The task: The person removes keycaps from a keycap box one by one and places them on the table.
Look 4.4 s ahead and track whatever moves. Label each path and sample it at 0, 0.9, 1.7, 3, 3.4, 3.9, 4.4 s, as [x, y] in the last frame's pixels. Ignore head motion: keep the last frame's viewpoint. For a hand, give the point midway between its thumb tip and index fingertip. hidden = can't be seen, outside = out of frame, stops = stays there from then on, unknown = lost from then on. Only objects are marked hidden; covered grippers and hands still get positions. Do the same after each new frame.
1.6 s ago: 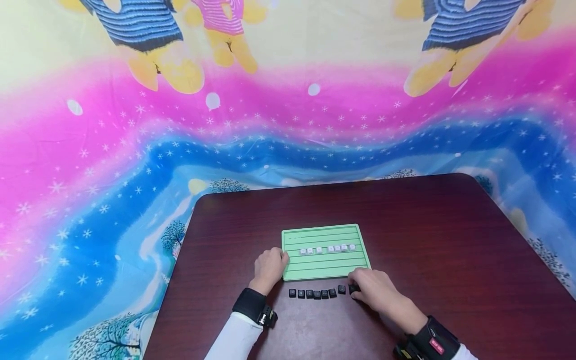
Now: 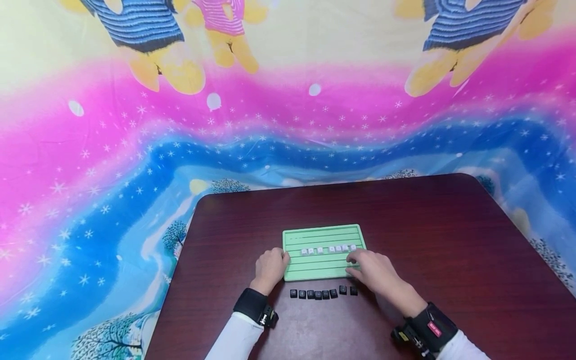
white keycap: [353, 247] [353, 247] [353, 247] [353, 247] [352, 249] [350, 252] [346, 257]
right hand: [350, 267] [352, 251] [354, 248] [354, 248] [353, 251] [351, 253] [346, 259]

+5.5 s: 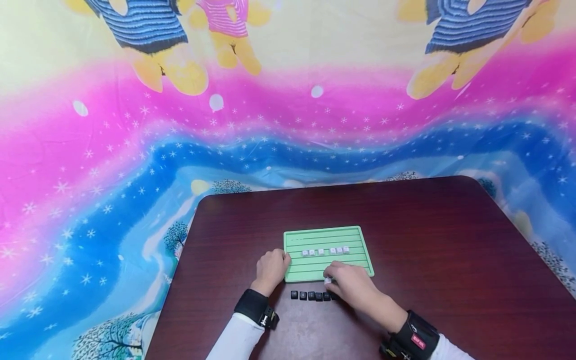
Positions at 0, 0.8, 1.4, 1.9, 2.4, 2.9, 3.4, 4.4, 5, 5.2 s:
white keycap: [328, 281] [311, 294] [301, 301] [292, 313] stops
right hand: [328, 283] [310, 295] [301, 302] [294, 315] [294, 318] [295, 316] [300, 302] [324, 269] [333, 260] [336, 255]

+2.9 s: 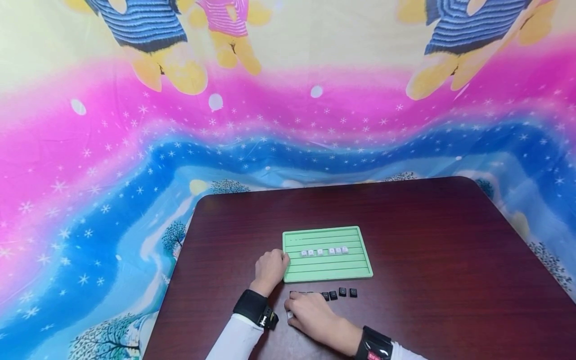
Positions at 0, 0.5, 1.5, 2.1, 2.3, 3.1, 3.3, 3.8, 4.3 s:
right hand: [294, 317] [299, 302] [323, 269] [332, 260] [335, 255] [341, 249] [342, 249] stops

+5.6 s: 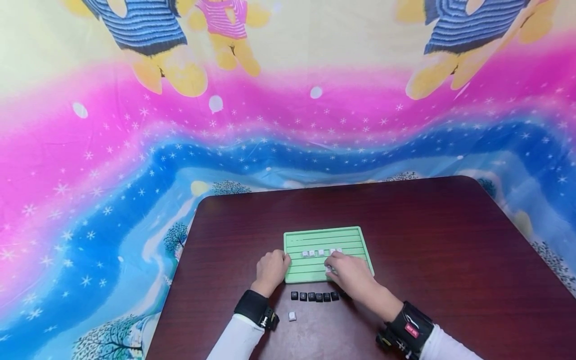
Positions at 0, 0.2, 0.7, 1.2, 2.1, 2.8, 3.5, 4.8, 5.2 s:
white keycap: [329, 269] [327, 273] [321, 283] [315, 290] [302, 314] [300, 319] stops
right hand: [329, 271] [327, 275] [322, 284] [316, 291] [303, 317] [303, 322] [304, 309] [327, 268] [332, 263]

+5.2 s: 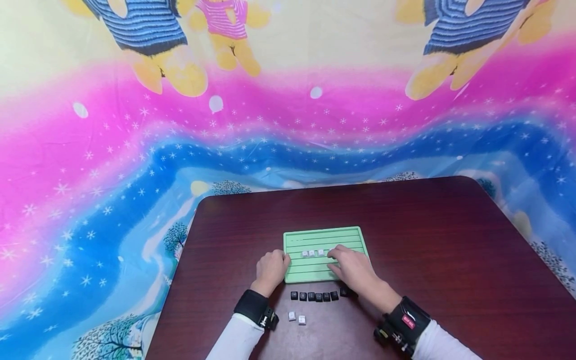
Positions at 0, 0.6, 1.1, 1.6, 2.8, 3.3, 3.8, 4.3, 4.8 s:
white keycap: [339, 251] [339, 251] [339, 251] [339, 251] [339, 250] [336, 253] [331, 260] [327, 268] [322, 278]
right hand: [331, 263] [336, 256] [339, 253] [340, 252] [341, 251] [338, 254] [331, 262] [328, 269] [323, 278]

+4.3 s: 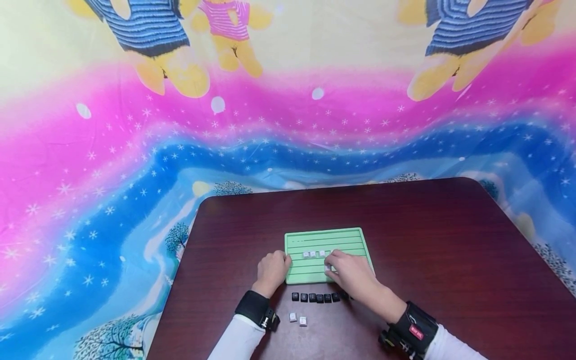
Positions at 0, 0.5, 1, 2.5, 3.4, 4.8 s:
white keycap: [328, 269] [323, 279] [317, 289] [309, 319] stops
right hand: [329, 270] [324, 280] [318, 291] [312, 321] [313, 322] [322, 284]

